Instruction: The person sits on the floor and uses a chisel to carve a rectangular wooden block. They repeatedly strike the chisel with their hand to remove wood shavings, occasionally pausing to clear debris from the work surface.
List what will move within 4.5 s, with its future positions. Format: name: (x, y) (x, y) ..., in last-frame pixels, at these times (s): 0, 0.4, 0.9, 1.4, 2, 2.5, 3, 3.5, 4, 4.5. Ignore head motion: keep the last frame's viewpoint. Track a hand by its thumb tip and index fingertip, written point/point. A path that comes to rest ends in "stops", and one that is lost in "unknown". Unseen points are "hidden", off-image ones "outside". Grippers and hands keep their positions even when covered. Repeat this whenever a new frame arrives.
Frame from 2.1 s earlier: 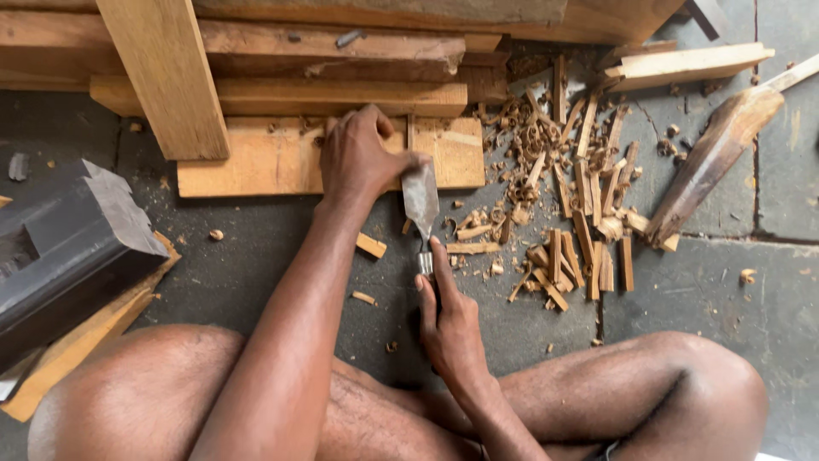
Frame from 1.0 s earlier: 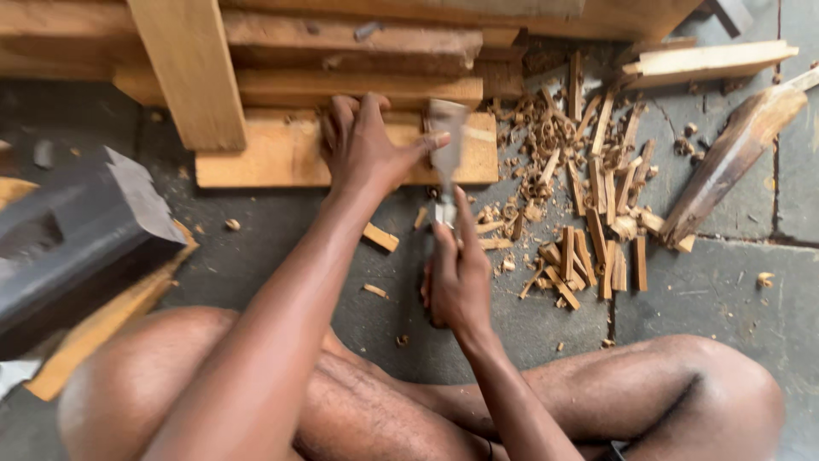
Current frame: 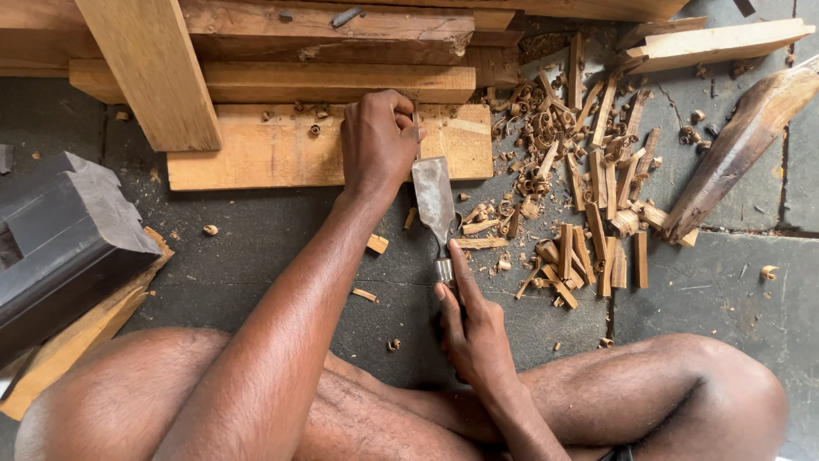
wide chisel with wooden handle: (443, 264) (443, 259) (444, 236) (445, 242) (414, 203) (485, 259) (438, 259) (435, 242) (433, 228) (517, 219)
left hand: (418, 129)/(411, 117) (426, 133)/(413, 112) (435, 177)/(372, 106) (444, 177)/(378, 102) (419, 127)/(363, 94) (417, 125)/(408, 115) (408, 124)/(401, 128) (426, 176)/(382, 114) (430, 154)/(384, 127) (433, 133)/(404, 118)
right hand: (439, 292)/(455, 242) (441, 282)/(456, 235) (443, 263)/(457, 215) (443, 264)/(458, 216) (403, 222)/(433, 176) (478, 282)/(499, 235) (434, 289)/(452, 239) (431, 264)/(447, 216) (427, 242)/(445, 194) (507, 238)/(532, 203)

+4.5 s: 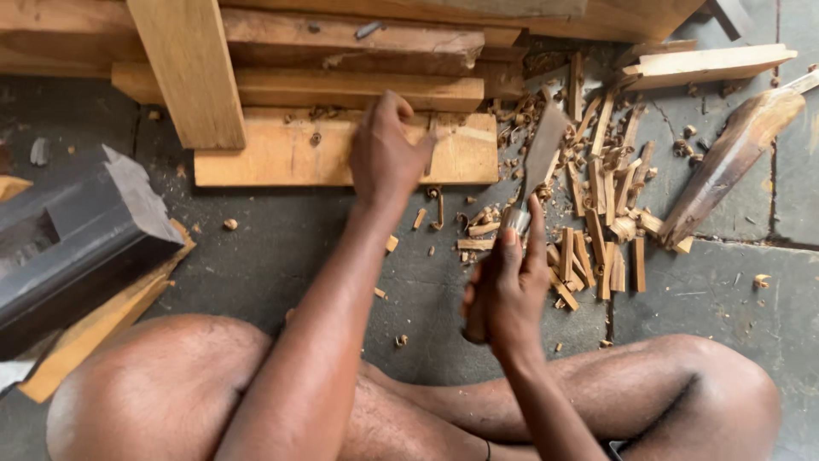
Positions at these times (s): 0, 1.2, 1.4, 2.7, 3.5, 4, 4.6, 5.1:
wide chisel with wooden handle: (517, 216) (443, 246) (441, 242) (459, 242) (449, 252) (451, 246) (452, 258) (446, 218)
thin wooden strip: (429, 141) (429, 141) (429, 141) (414, 126) (423, 125) (425, 122) (425, 128) (425, 107)
left hand: (436, 133)/(409, 118) (438, 159)/(399, 115) (441, 175)/(383, 125) (408, 128)/(409, 135) (413, 126)/(407, 116) (422, 127)/(410, 113) (423, 126)/(417, 113) (443, 147)/(372, 106)
right hand: (507, 234)/(531, 202) (439, 268)/(456, 222) (438, 262)/(454, 215) (452, 267)/(471, 222) (443, 275)/(460, 227) (447, 267)/(462, 220) (452, 283)/(464, 234) (446, 241)/(459, 196)

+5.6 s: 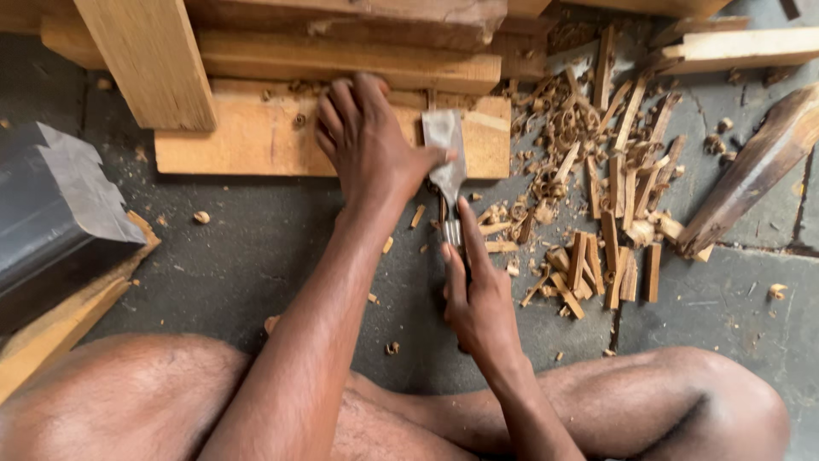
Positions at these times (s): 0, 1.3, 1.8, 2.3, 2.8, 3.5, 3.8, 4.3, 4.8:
wide chisel with wooden handle: (450, 227) (420, 197) (486, 270) (465, 254) (444, 243) (432, 198) (483, 228) (472, 235) (443, 246)
thin wooden strip: (431, 101) hidden hidden (412, 124) (416, 118) (416, 118) (416, 118) (415, 112) (208, 216)
left hand: (449, 154)/(379, 94) (422, 126)/(366, 85) (441, 140)/(407, 98) (421, 116)/(411, 122) (449, 156)/(384, 94) (433, 119)/(395, 117) (434, 130)/(391, 108) (418, 116)/(408, 107) (240, 189)/(238, 170)
right hand: (448, 256)/(467, 205) (409, 211)/(439, 161) (481, 289)/(497, 244) (456, 281)/(479, 231) (439, 265)/(456, 217) (425, 215)/(451, 167) (476, 245)/(494, 204) (462, 260)/(488, 214) (431, 269)/(463, 216)

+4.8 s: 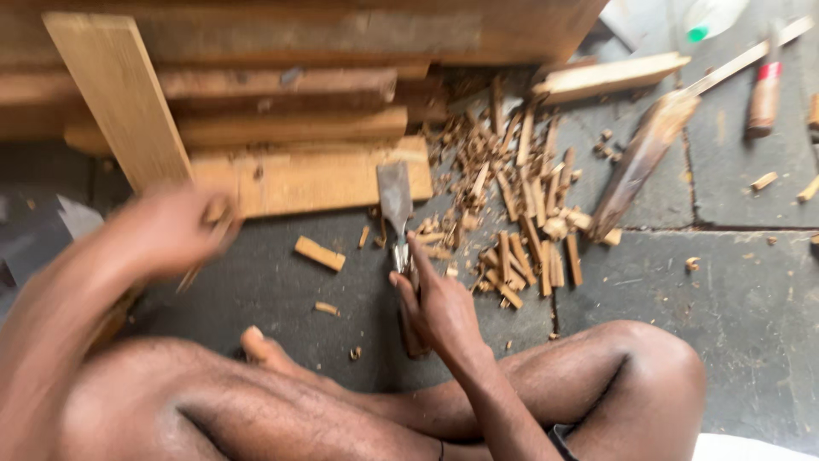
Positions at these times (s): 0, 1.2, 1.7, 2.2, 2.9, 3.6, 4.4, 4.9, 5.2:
wide chisel with wooden handle: (401, 256) (410, 260) (410, 260) (410, 260) (410, 260) (436, 264) (397, 274) (394, 275) (387, 260)
short wooden peg: hidden (477, 243) (439, 260) (444, 247) (377, 195) (359, 159) (367, 162) stops
left hand: (229, 231)/(227, 217) (431, 243)/(430, 217) (440, 253)/(442, 230) (438, 250)/(443, 221) (382, 198)/(372, 185) (367, 153)/(352, 154) (378, 154)/(345, 158) (386, 196)/(329, 145) (390, 207)/(317, 137)
right hand: (393, 277)/(415, 230) (486, 264)/(479, 253) (455, 278)/(440, 269) (450, 280)/(450, 265) (453, 266)/(446, 262) (436, 322)/(447, 283) (393, 309)/(415, 257) (392, 307)/(413, 257) (387, 290)/(409, 241)

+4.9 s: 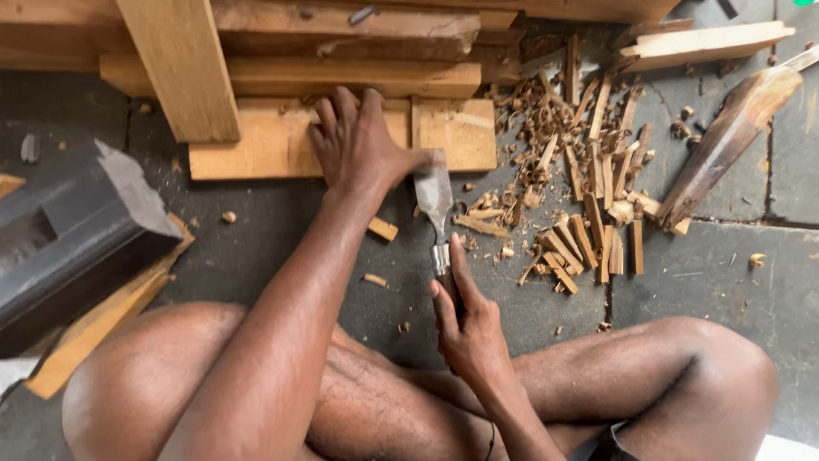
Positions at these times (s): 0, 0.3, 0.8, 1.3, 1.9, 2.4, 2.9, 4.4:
wide chisel with wooden handle: (442, 254) (437, 237) (430, 199) (467, 253) (447, 254) (437, 247) (419, 183) (475, 243)
left hand: (431, 164)/(372, 101) (435, 177)/(361, 92) (425, 122)/(330, 56) (406, 133)/(426, 117) (412, 137)/(418, 116) (442, 182)/(372, 109) (418, 108)/(354, 72) (412, 122)/(406, 139)
right hand: (435, 287)/(460, 234) (431, 269)/(459, 217) (421, 231)/(450, 180) (458, 290)/(485, 234) (441, 290)/(465, 233) (432, 281)/(457, 229) (410, 215)/(438, 168) (467, 281)/(491, 226)

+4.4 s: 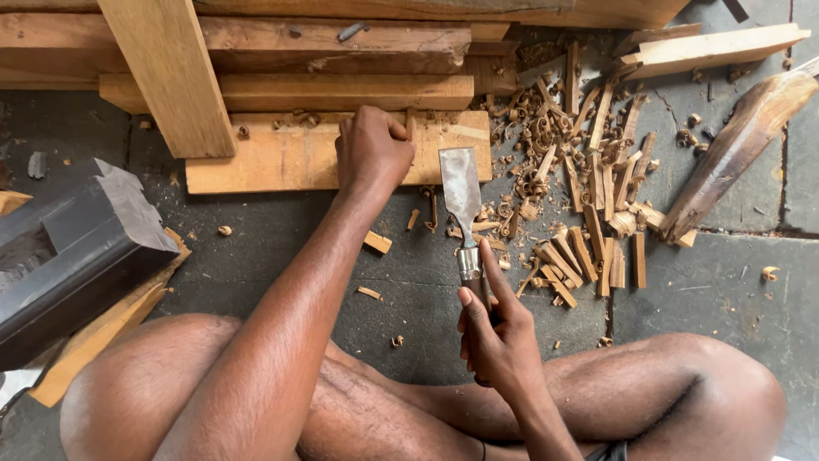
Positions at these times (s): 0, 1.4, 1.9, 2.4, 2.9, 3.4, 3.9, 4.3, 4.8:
wide chisel with wooden handle: (470, 259) (439, 269) (420, 195) (468, 257) (442, 259) (438, 244) (413, 201) (477, 236) (471, 247)
left hand: (409, 136)/(403, 153) (442, 201)/(360, 112) (421, 120)/(345, 89) (376, 155)/(417, 122) (402, 167)/(414, 139) (438, 180)/(361, 109) (415, 135)/(338, 108) (414, 138)/(383, 123) (419, 141)/(404, 125)
right hand: (463, 297)/(488, 240) (433, 294)/(457, 246) (407, 224)/(435, 180) (463, 287)/(483, 238) (437, 288)/(454, 235) (435, 268)/(452, 224) (403, 218)/(424, 176) (480, 258)/(495, 214) (468, 275)/(484, 232)

